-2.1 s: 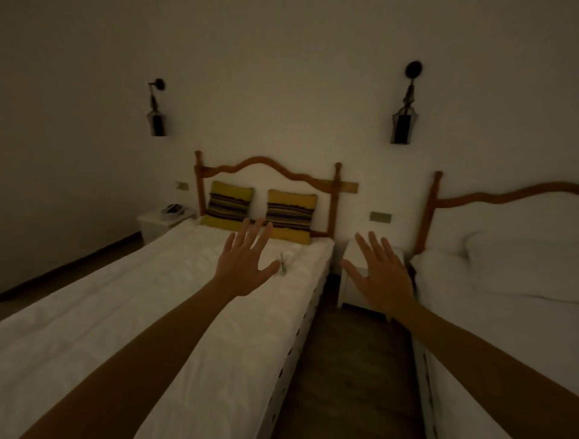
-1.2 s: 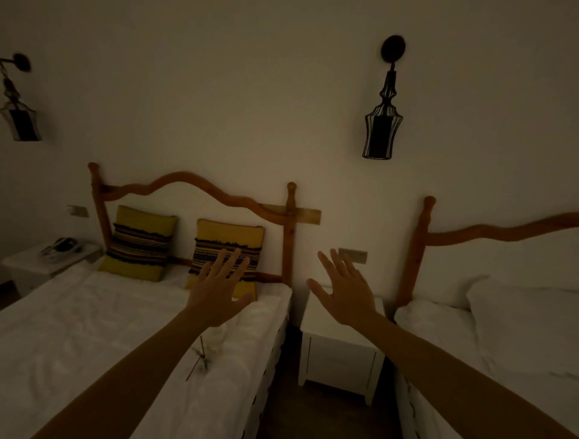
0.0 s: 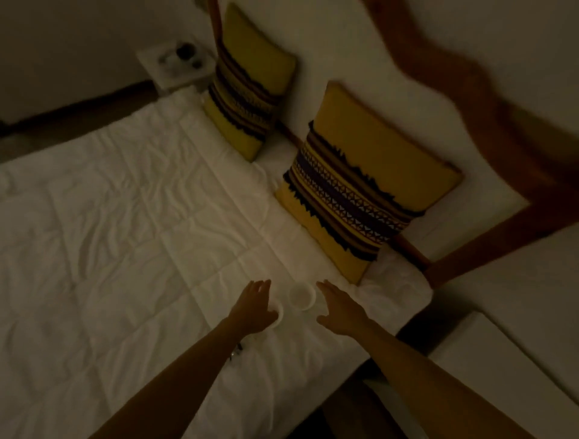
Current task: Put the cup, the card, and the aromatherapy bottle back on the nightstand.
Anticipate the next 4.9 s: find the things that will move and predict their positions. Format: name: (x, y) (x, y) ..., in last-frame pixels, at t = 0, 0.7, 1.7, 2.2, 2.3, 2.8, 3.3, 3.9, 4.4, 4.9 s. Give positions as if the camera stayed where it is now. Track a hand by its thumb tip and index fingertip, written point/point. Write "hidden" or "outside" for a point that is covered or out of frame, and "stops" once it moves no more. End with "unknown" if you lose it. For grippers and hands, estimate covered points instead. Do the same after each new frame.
white cup: (273, 314) (273, 310) (446, 339) (503, 349) (507, 355) (506, 347) (500, 342) stops
white cup: (302, 297) (300, 301) (517, 387) (545, 392) (545, 389) (531, 377) (535, 381) stops
left hand: (279, 309)/(266, 275) (288, 320)/(275, 300) (433, 348)/(456, 343) (495, 365)/(511, 361) (492, 364)/(527, 353) (490, 346)/(535, 342) (485, 350)/(536, 335) (366, 307)/(383, 262) (197, 301)/(180, 273) (205, 367)/(202, 342)
right hand: (315, 316)/(319, 280) (308, 316)/(292, 285) (498, 389)/(533, 389) (526, 373)/(557, 391) (528, 368)/(558, 388) (517, 356)/(546, 378) (538, 365)/(558, 386) (429, 317)/(439, 294) (286, 322)/(288, 286) (254, 348)/(233, 317)

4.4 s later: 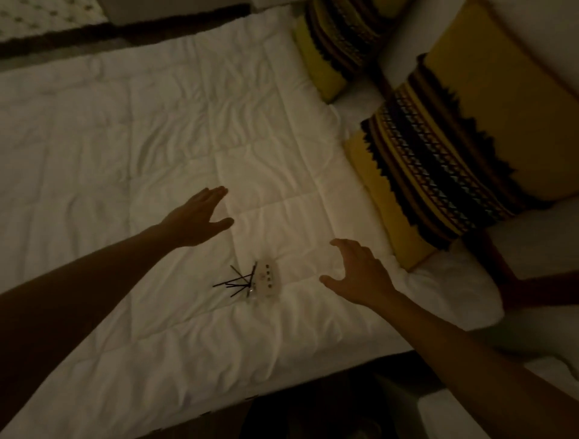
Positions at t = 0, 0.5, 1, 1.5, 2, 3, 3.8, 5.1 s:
white printed card: (268, 278) (268, 278) (273, 283) (280, 286) (292, 290) (415, 339) outside outside
glass aromatherapy bottle with black reeds: (251, 290) (251, 290) (251, 290) (256, 286) (256, 285) (357, 313) outside outside
left hand: (232, 221)/(223, 186) (222, 292)/(226, 269) (245, 302)/(248, 270) (261, 298)/(260, 269) (257, 303)/(256, 278) (359, 333)/(364, 300) outside outside
right hand: (319, 277)/(333, 240) (274, 294)/(262, 256) (281, 278)/(261, 266) (286, 286)/(276, 259) (307, 298)/(302, 290) (429, 351)/(430, 339) outside outside

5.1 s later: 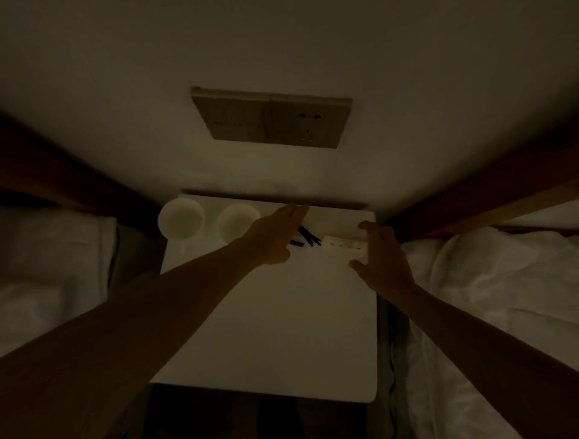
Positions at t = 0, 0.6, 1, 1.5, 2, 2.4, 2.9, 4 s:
black reed with white flower: outside outside outside outside outside (71, 277) (399, 208) (310, 227)
left hand: (288, 251)/(305, 201) (67, 354)/(26, 284) outside outside outside (60, 285)/(62, 271) (298, 262)/(295, 241) (303, 244)/(298, 229)
right hand: (350, 263)/(360, 228) (141, 364)/(160, 356) outside outside outside (82, 296)/(67, 293) (371, 218)/(369, 221) (311, 235)/(306, 211)

